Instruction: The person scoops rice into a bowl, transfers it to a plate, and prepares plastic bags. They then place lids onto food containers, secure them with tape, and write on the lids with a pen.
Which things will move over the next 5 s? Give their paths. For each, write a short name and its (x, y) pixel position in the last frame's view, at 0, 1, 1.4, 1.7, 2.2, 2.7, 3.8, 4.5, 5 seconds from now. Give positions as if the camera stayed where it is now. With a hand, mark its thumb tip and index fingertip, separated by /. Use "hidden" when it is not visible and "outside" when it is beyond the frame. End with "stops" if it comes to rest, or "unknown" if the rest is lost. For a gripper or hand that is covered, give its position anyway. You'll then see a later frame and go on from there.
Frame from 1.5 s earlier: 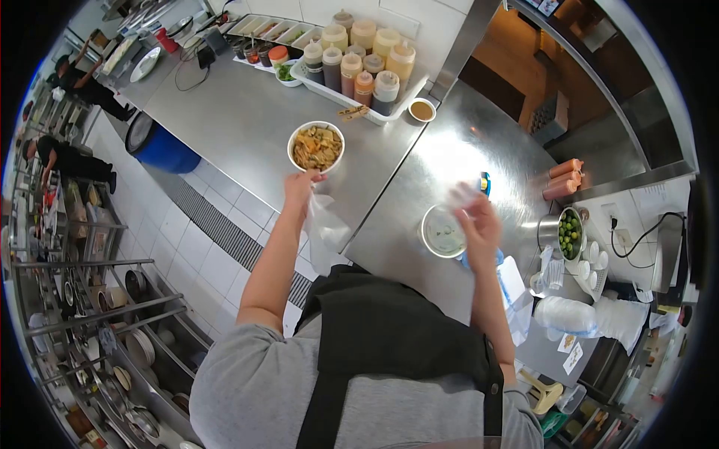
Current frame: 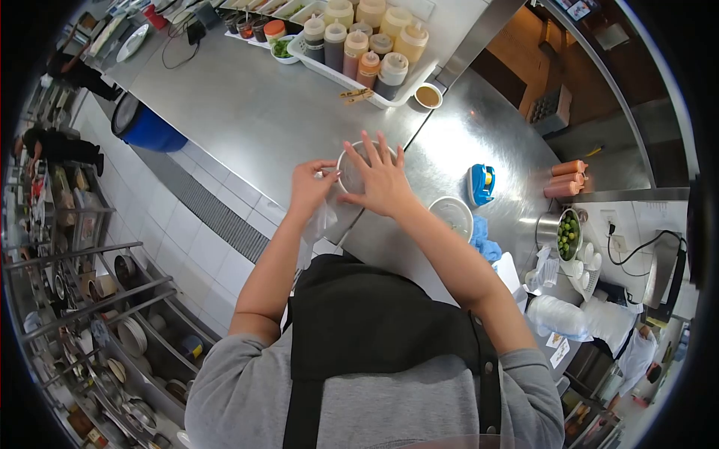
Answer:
white paper bowl of fried food: (364, 172) (376, 177) (377, 176) (378, 178) (377, 178) (374, 178) (372, 177) (376, 173) (379, 172)
translucent round lid: (364, 169) (377, 175) (378, 174) (379, 176) (378, 176) (375, 176) (374, 175) (378, 172) (379, 170)
small clear plastic bag: (320, 220) (311, 166) (312, 172) (315, 176) (316, 184) (316, 188) (316, 185) (319, 191) (325, 188)
left hand: (338, 173)/(336, 164) (376, 214)/(406, 154) (383, 214)/(407, 152) (390, 214)/(404, 149) (390, 210)/(401, 149) (389, 210)/(393, 146) (376, 212)/(387, 145) (383, 208)/(386, 140) (387, 200)/(388, 141)

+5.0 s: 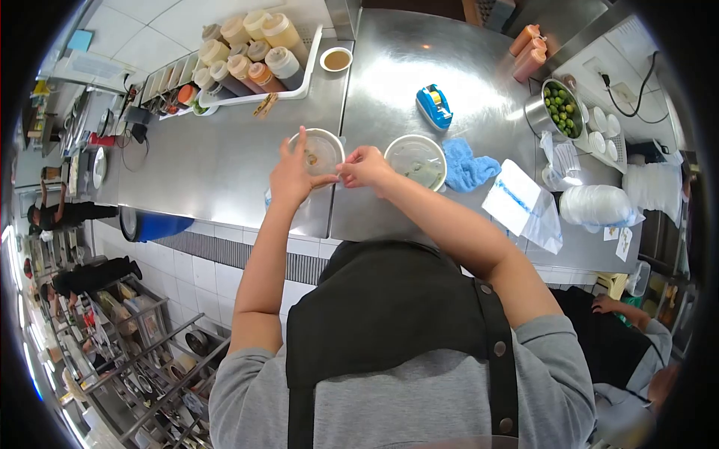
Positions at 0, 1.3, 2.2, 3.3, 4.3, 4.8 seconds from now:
small clear plastic bag: (270, 200) (391, 149) (396, 139) (293, 211) (305, 197) (317, 211)
blue tape dispenser: (434, 107) (421, 90) stops
left hand: (332, 177)/(300, 128) (409, 96)/(414, 102) (428, 107)/(424, 106) (264, 167)/(248, 152) (285, 142)/(286, 139) (293, 142)/(311, 146)
right hand: (338, 165)/(347, 164) (418, 95)/(423, 104) (472, 228)/(474, 222) (386, 134)/(405, 133) (362, 129)/(362, 117) (332, 137)/(341, 136)

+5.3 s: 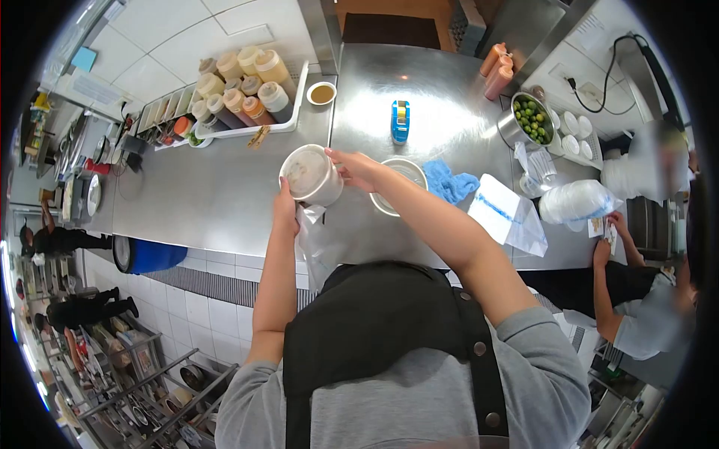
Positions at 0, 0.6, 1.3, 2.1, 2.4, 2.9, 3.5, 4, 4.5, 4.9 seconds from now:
white paper bowl of fried food: (312, 176) (328, 181) (346, 177) (346, 177) (346, 177) (344, 177) (341, 157) (335, 142) (321, 154) (321, 156)
translucent round lid: (306, 172) (324, 178) (345, 176) (345, 176) (345, 176) (343, 175) (338, 153) (329, 134) (314, 147) (317, 153)
small clear plastic bag: (313, 232) (323, 246) (354, 272) (443, 283) (387, 268) (321, 249) (321, 222) (335, 209) (321, 220) (319, 227)
blue cleaning cloth: (449, 182) (449, 182) (449, 182) (449, 182) (449, 182) (449, 182) (449, 182) (445, 175) (353, 145) (355, 158)
black marker with blue label: hidden hidden (656, 133) (485, 196) (441, 180) (368, 152) (412, 157) (459, 171) (355, 133) (369, 143)
left hand: (283, 175)/(301, 178) (299, 182)/(302, 183) (323, 209)/(331, 216) (468, 221)/(467, 230) (415, 222)/(416, 245) (321, 195)/(327, 210) (319, 168)/(322, 180) (316, 153)/(317, 159) (302, 167)/(304, 173) (305, 175)/(310, 180)
right hand: (326, 149)/(325, 165) (528, 102)/(526, 86) (650, 127)/(655, 124) (497, 187)/(491, 191) (486, 130)/(474, 172) (355, 142)/(345, 153) (396, 155)/(402, 151) (453, 163)/(457, 161) (348, 132)/(350, 132) (352, 143)/(348, 147)

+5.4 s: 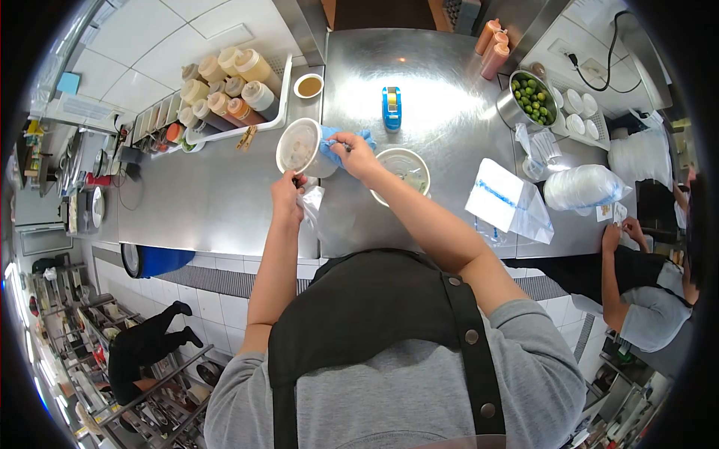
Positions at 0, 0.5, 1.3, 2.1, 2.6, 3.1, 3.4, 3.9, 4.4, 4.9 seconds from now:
small clear plastic bag: (312, 208) (331, 215) (291, 236) (260, 177) hidden hidden hidden hidden hidden (288, 202)
blue cleaning cloth: (344, 144) (349, 148) (363, 143) (369, 146) (368, 150) (371, 146) (365, 158) (367, 154) (373, 154) (357, 157)
black marker with blue label: (342, 145) (332, 160) (343, 162) (344, 168) (331, 179) (328, 182) (328, 198) (325, 191) (336, 180) (347, 168)
left hand: (293, 171)/(298, 173) (295, 167)/(302, 167) (293, 176)/(293, 189) (312, 143)/(285, 126) (292, 140)/(288, 130) (290, 141)/(289, 128) (289, 140)/(289, 127) (288, 140)/(286, 128) (288, 139)/(285, 129) (273, 142)/(282, 138)
right hand: (332, 147)/(327, 143) (321, 153)/(322, 148) (336, 155)/(339, 147) (336, 163)/(334, 159) (330, 173)/(330, 161) (335, 165)/(332, 158) (338, 192)/(338, 187) (335, 181)/(335, 175) (336, 165)/(335, 162) (340, 169)/(344, 163)

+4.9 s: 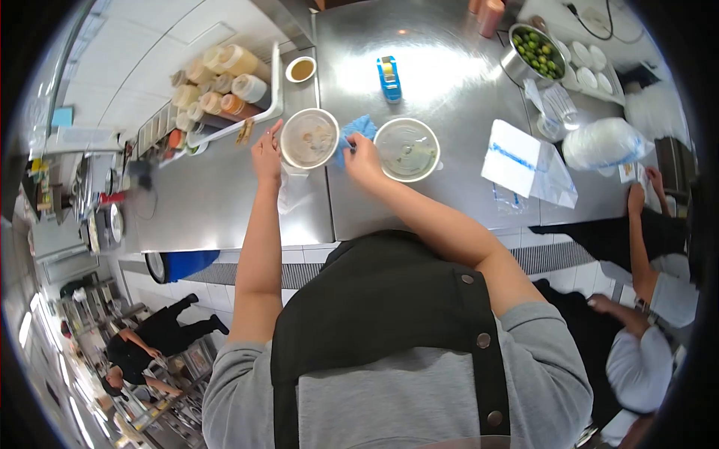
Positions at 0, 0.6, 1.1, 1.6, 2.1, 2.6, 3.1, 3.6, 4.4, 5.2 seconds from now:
white paper bowl of fried food: (310, 139) (312, 141) (312, 141) (312, 141) (324, 161) (335, 174) stops
translucent round lid: (309, 138) (311, 139) (311, 139) (310, 140) (322, 159) (334, 173) stops
small clear plastic bag: (294, 189) (309, 216) (326, 224) (310, 226) (318, 235) (327, 249) stops
blue cleaning cloth: (356, 134) (351, 146) (352, 154) (369, 199) stops
black marker with blue label: (351, 146) (357, 149) (352, 180) (330, 173) (338, 159) (337, 159) (338, 165) (339, 166) (343, 153) (340, 156)
left hand: (270, 131)/(279, 126) (292, 159)/(304, 168) (307, 166)/(323, 182) (293, 164)/(303, 178) (312, 176)/(316, 190) (329, 192)/(328, 207) (328, 192)/(329, 208) (328, 192)/(330, 212) stops
right hand: (343, 148)/(346, 142) (342, 152)/(348, 150) (348, 183)/(342, 175) (320, 182)/(316, 179) (333, 169)/(317, 151) (309, 158)/(319, 165) (316, 172)/(335, 169) (320, 173)/(335, 169) (322, 158)/(339, 156) (312, 162)/(336, 163)

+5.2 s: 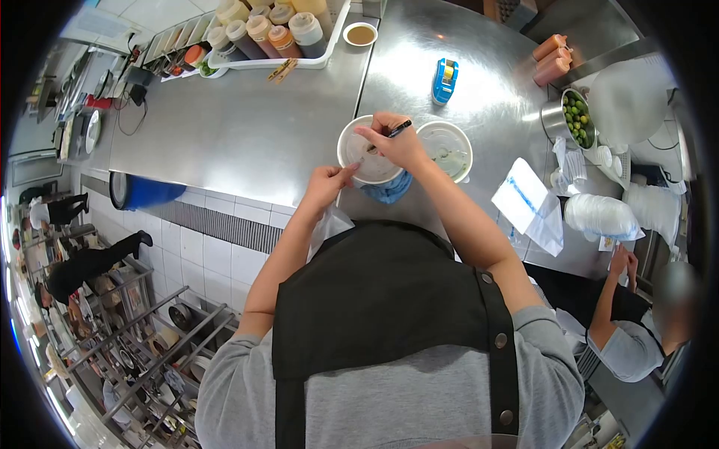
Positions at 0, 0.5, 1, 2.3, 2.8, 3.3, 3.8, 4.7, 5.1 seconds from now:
black marker with blue label: (390, 135) (404, 127) (663, 223) hidden hidden hidden hidden hidden hidden
black marker pen: hidden hidden hidden (657, 224) (390, 128) stops
right hand: (358, 129)/(381, 140) (379, 115)/(397, 132) (672, 211)/(673, 207) (671, 215)/(658, 194) (361, 119)/(374, 134) (363, 129)/(383, 136) (369, 129)/(387, 134) (374, 124)/(390, 128) (376, 124)/(391, 128)

